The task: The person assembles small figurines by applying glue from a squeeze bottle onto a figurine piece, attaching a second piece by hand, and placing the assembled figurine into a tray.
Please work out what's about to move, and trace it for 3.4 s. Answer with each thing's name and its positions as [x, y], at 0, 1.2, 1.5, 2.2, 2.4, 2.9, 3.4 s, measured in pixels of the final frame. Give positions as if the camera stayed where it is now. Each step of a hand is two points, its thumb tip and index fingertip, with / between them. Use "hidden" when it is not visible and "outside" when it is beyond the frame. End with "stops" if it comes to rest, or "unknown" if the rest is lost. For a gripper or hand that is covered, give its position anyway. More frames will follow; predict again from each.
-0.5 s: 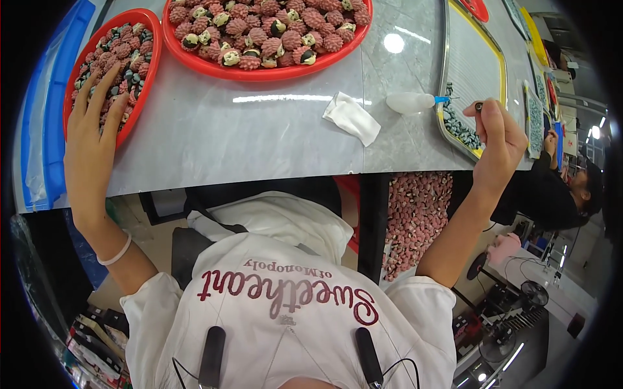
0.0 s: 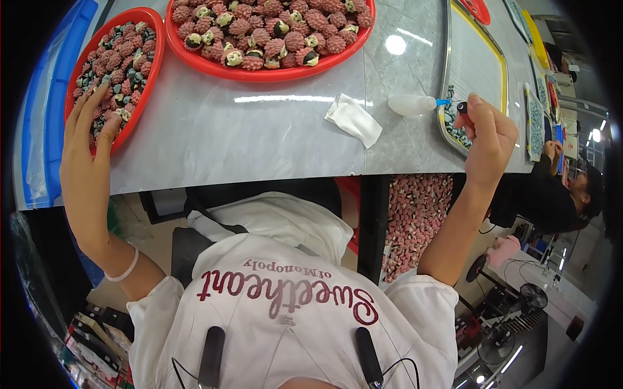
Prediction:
red lighter: [463, 110] [466, 106] [416, 57] stops
translucent glue bottle with blue nozzle: [414, 104] [414, 104] [414, 104] [419, 108] [431, 108] [434, 115] [443, 118]
left hand: [111, 112]/[101, 86] [112, 94]/[103, 64] [131, 90]/[122, 51] [117, 100]/[111, 70] [118, 98]/[114, 77] [348, 20]/[376, 16] [322, 26]/[335, 18]
right hand: [475, 101]/[462, 111] [478, 84]/[451, 94] [454, 82]/[445, 63] [425, 112]/[424, 93] [443, 111]/[426, 93] [438, 114]/[425, 96] [448, 119]/[434, 101]

